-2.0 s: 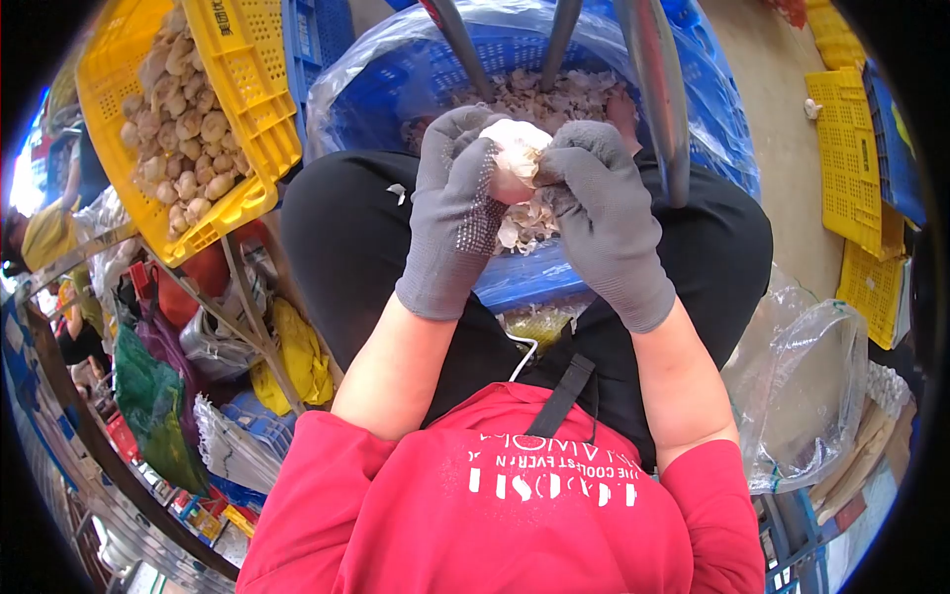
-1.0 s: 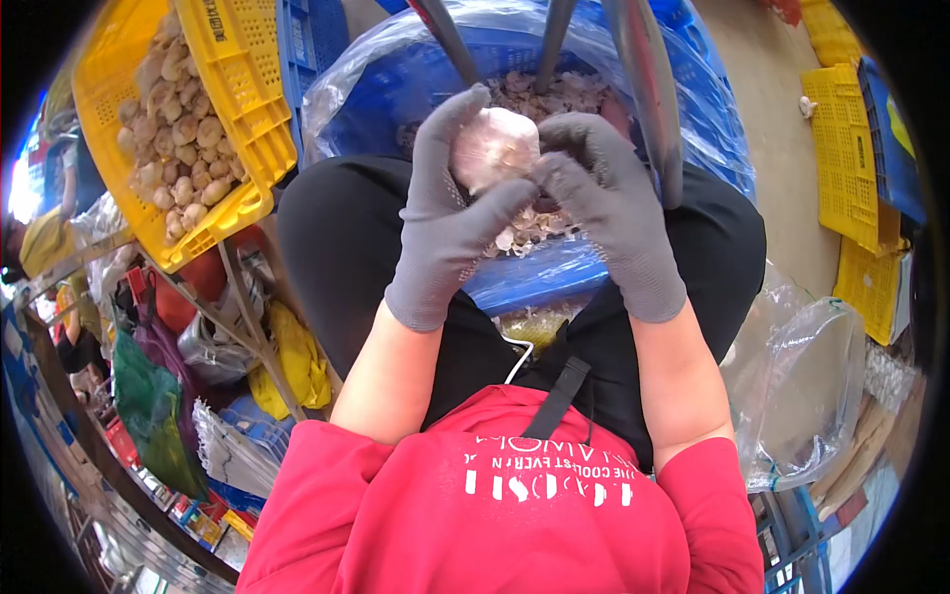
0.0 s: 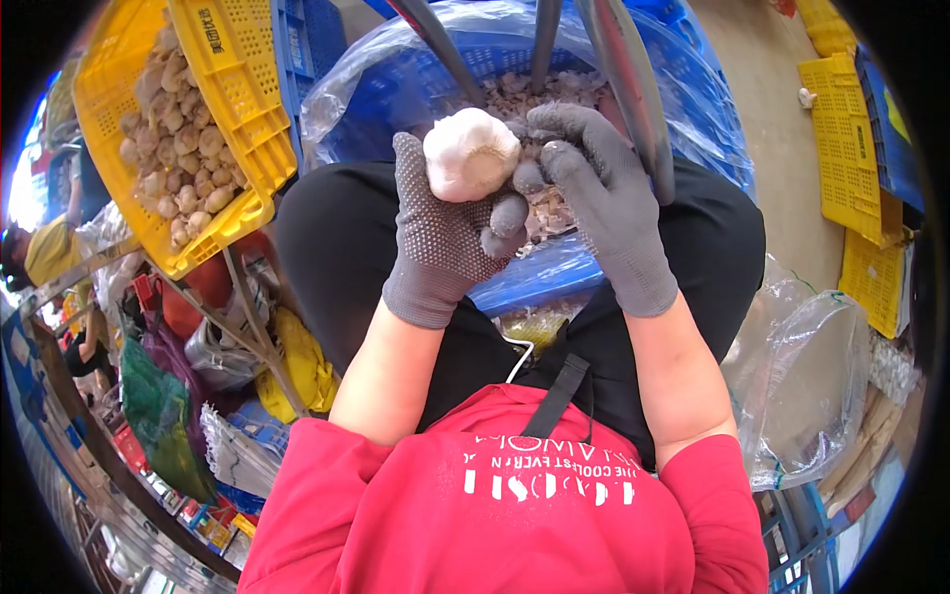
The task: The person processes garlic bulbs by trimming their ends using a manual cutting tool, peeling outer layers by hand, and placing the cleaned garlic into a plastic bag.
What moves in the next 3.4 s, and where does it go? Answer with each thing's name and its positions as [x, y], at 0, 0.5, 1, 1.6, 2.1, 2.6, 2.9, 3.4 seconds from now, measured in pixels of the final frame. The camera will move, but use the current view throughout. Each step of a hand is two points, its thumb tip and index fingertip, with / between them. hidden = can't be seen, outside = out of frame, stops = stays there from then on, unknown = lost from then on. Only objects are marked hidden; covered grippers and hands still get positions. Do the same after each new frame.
pinkish-white garlic bulb: [471, 154] [502, 153] [506, 154] [484, 154] [491, 173] [466, 158] [489, 174] [516, 205]
left hand: [417, 161]/[485, 137] [528, 188]/[485, 111] [542, 211]/[482, 106] [506, 174]/[476, 111] [470, 172]/[505, 130] [399, 152]/[469, 113] [426, 145]/[487, 119] [478, 186]/[490, 162]
right hand: [553, 153]/[542, 123] [535, 172]/[540, 135] [545, 176]/[548, 146] [547, 159]/[544, 151] [524, 173]/[524, 120] [560, 164]/[548, 128] [530, 174]/[525, 147] [510, 259]/[539, 167]

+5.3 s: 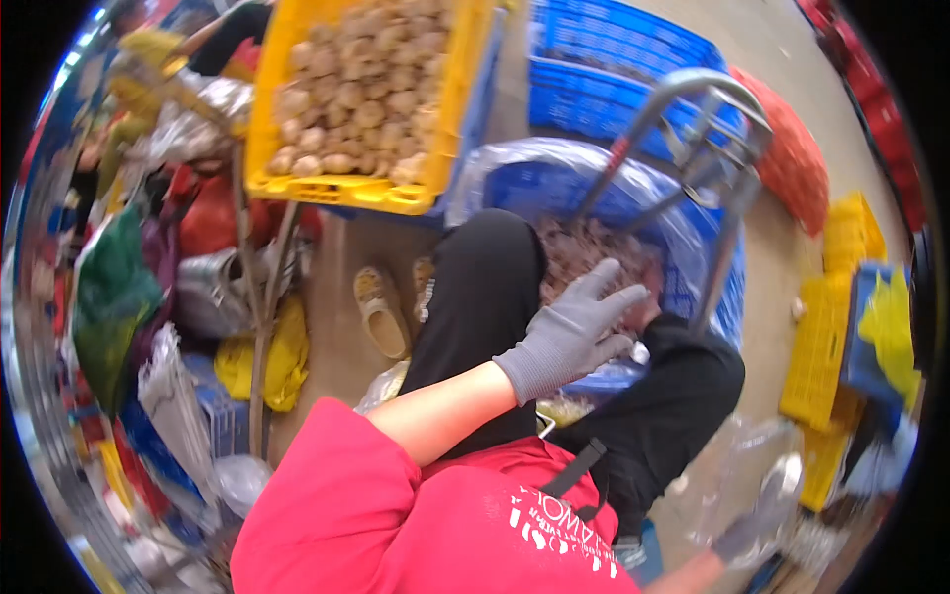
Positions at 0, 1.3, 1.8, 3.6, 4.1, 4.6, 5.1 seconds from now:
garlic bulb with papery skin: hidden [431, 118] [426, 128] [673, 281] [660, 256] [677, 242] [683, 231]
metal garlic cutter lever: [724, 255] [724, 255] [724, 255] [724, 255] [724, 255] [752, 259] [758, 259]
left hand: [622, 343]/[641, 291] [439, 121]/[422, 96] [440, 140]/[419, 109] [682, 308]/[673, 247] [675, 293]/[652, 216] [701, 275]/[669, 210] [711, 267]/[673, 199]
right hand: [774, 490]/[786, 476] [773, 401]/[778, 393] [770, 396]/[774, 386] [688, 300]/[684, 282] [709, 305]/[726, 282] [772, 332]/[749, 313] [787, 328]/[757, 323]

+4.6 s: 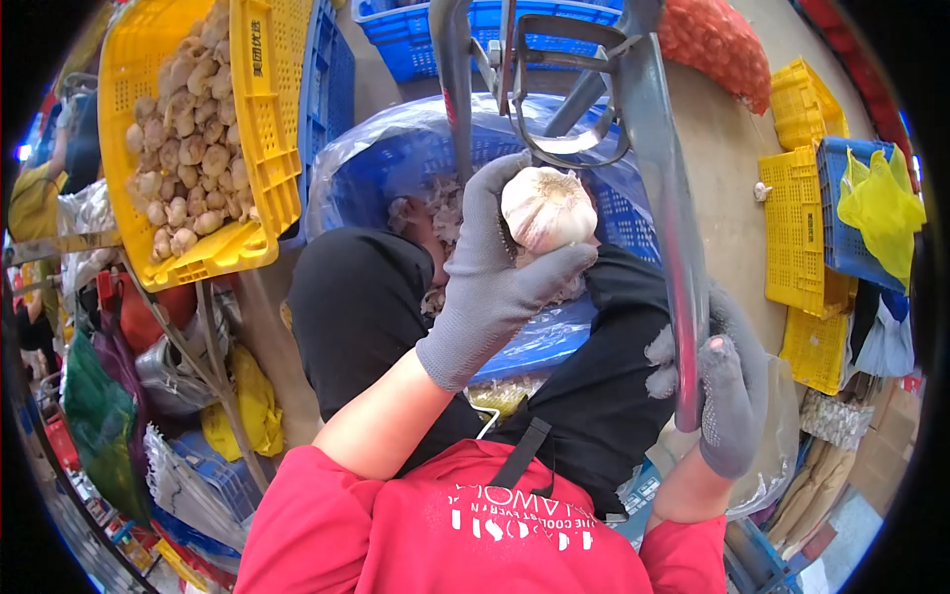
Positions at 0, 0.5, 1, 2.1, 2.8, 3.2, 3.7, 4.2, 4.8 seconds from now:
garlic bulb with papery skin: [548, 211] [550, 196] [552, 188] [545, 171] [547, 195] [552, 185] [560, 196] [559, 191] [553, 174]
metal garlic cutter lever: [671, 223] [680, 219] [686, 218] [651, 196] [657, 203] [667, 206] [676, 208] [666, 207] [642, 205]
left hand: [592, 257]/[526, 165] [602, 246]/[523, 152] [601, 229]/[529, 147] [594, 215]/[508, 111] [535, 201]/[557, 159] [529, 174]/[573, 155] [516, 185]/[578, 175] [505, 204]/[562, 171] [529, 161]/[562, 135]
right hand: [720, 334]/[684, 286] [743, 337]/[701, 295] [745, 339]/[710, 293] [649, 304]/[625, 262] [698, 305]/[639, 296] [714, 312]/[648, 310] [730, 315]/[656, 317] [707, 321]/[643, 311] [679, 292]/[620, 293]

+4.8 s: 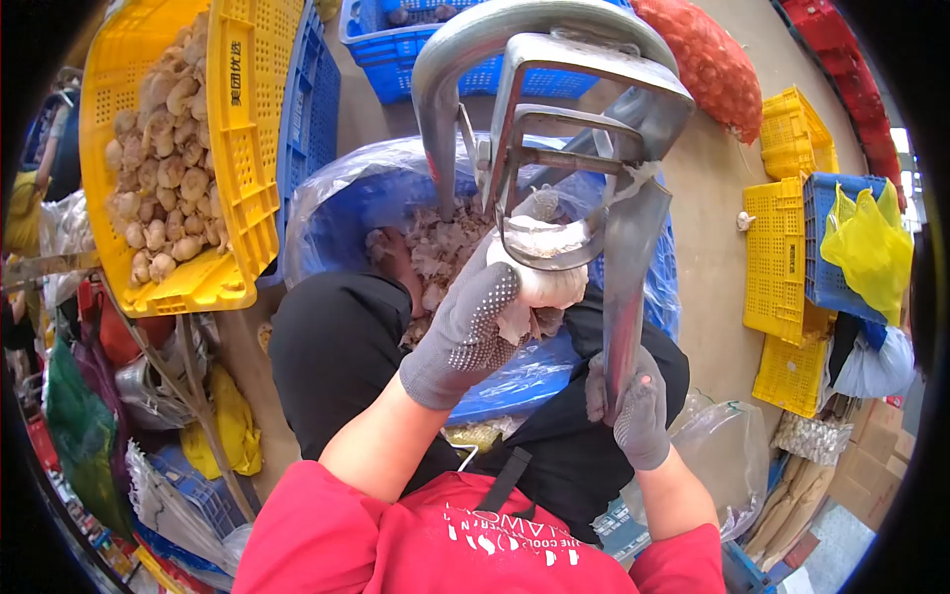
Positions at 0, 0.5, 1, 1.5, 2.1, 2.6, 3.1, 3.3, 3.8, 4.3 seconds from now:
garlic bulb with papery skin: [539, 264] [543, 272] [542, 294] [509, 340] [504, 320] [504, 313] [500, 318] [508, 315] [508, 316] [498, 313]
metal garlic cutter lever: [626, 290] [623, 291] [612, 269] [613, 292] stops
left hand: [516, 275]/[552, 212] [506, 302]/[551, 224] [528, 325]/[542, 230] [508, 341]/[511, 314] [485, 318]/[497, 293] [509, 320]/[499, 282] [471, 297]/[491, 277] [506, 305]/[502, 276] [518, 332]/[517, 292] [478, 286]/[503, 286]
right hand: [653, 379]/[596, 367] [656, 376]/[597, 361] [635, 337]/[598, 323] [530, 336]/[536, 321] [517, 324]/[513, 297] [528, 312]/[524, 290] [532, 302]/[525, 301] [540, 295]/[535, 299] [533, 300]/[527, 290] [526, 314]/[527, 309]

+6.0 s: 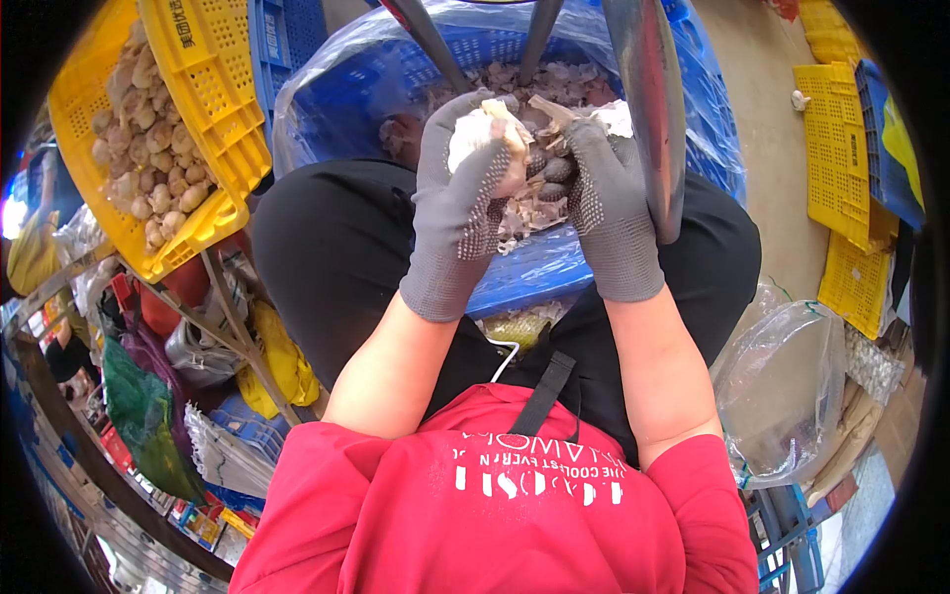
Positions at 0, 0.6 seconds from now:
garlic bulb with papery skin: [490, 150] [513, 159]
left hand: [530, 165]/[500, 112] [479, 135]/[483, 105]
right hand: [569, 131]/[542, 128] [513, 189]/[517, 158]

